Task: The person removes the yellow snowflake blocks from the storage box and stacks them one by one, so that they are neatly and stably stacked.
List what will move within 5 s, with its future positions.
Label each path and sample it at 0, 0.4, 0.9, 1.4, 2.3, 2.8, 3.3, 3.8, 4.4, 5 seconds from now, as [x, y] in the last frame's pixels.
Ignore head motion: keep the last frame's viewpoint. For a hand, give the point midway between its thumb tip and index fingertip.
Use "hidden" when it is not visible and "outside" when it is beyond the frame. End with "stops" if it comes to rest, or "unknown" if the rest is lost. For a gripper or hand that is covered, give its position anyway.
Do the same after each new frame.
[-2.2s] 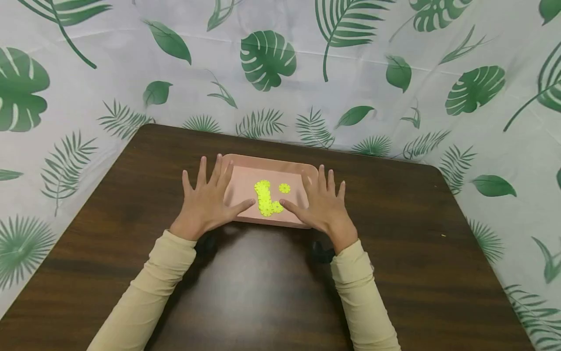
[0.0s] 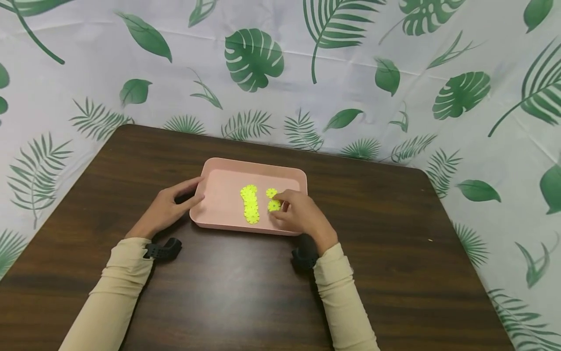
yellow snowflake block: [273, 206] [329, 200] [329, 210] [328, 211] [328, 212] [328, 212] [328, 212] hidden hidden hidden
yellow snowflake block: [272, 193] [272, 193] [272, 193] [272, 193] [270, 192] [269, 195] [318, 189] [331, 209] stops
right hand: [276, 209] [328, 201] [329, 210] [294, 187] [271, 193] [269, 197] [317, 192] [333, 209] [331, 211] [294, 189]

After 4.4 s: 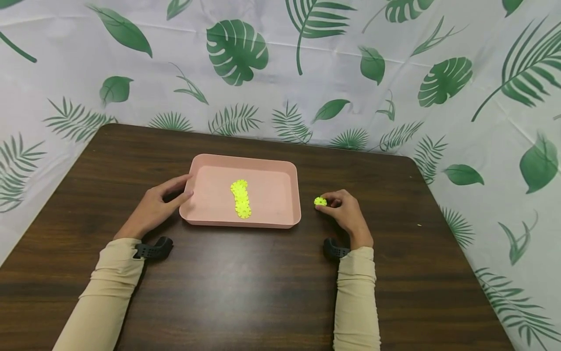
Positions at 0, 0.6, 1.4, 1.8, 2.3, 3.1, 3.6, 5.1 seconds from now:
yellow snowflake block: hidden hidden [241, 196] [244, 198] [246, 199] [264, 188] [324, 196] [317, 203]
right hand: [322, 202] [284, 182] [241, 197] [246, 200] [246, 201] [266, 190] [326, 196] [241, 195]

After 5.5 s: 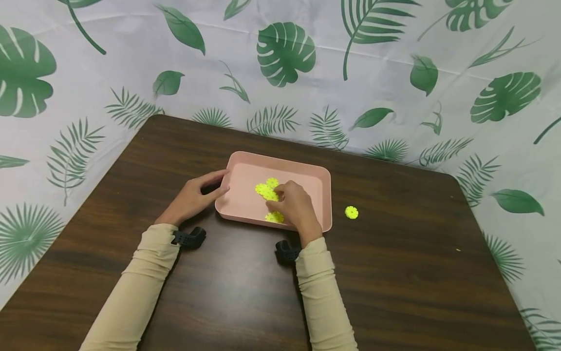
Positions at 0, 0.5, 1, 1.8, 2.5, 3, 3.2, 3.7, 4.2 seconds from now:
yellow snowflake block: [272, 196] [274, 196] [296, 189] [354, 209] stops
right hand: [272, 198] [274, 198] [298, 189] [357, 210] [355, 210] [325, 186] [291, 188] [268, 195] [269, 194]

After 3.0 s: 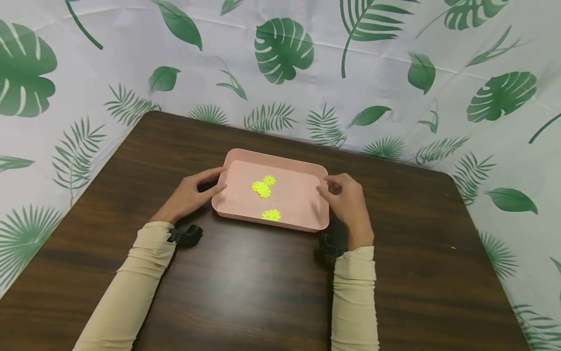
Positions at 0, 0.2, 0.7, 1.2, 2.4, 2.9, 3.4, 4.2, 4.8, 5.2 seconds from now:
yellow snowflake block: [265, 192] [265, 192] [264, 191] [267, 191] [351, 206] [350, 206] [349, 207] stops
right hand: [323, 184] [288, 186] [265, 193] [267, 192] [355, 205] [353, 206] [351, 206] [279, 185] [261, 192] [269, 192]

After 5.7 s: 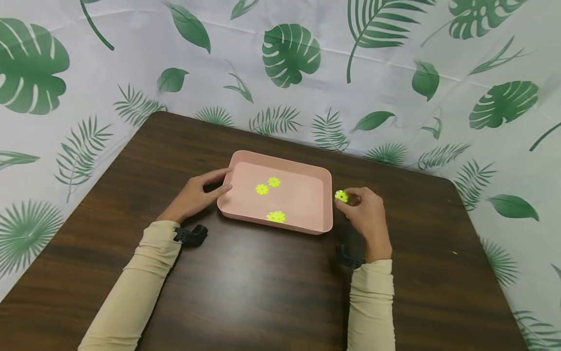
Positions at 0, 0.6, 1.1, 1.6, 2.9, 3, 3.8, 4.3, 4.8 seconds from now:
yellow snowflake block: [341, 196] [354, 209] [352, 210] hidden [352, 213] [352, 213] [352, 213] [352, 213] hidden
yellow snowflake block: [262, 189] [262, 189] [262, 189] [262, 189] [259, 190] [260, 190] [310, 181] [358, 204] [355, 210]
right hand: [341, 197] [357, 210] [356, 209] [340, 187] [260, 192] [260, 193] [310, 183] [359, 203] [357, 208]

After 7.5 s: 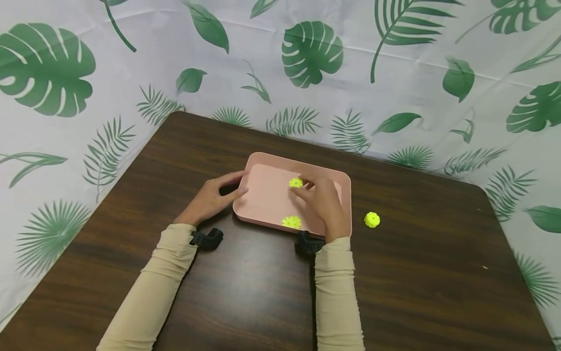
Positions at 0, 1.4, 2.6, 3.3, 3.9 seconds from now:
yellow snowflake block: [296, 183] [377, 214] stops
yellow snowflake block: [294, 222] [294, 222] [294, 222] [294, 222] [284, 213]
right hand: [297, 185] [380, 215] [379, 213] [310, 209] [282, 212]

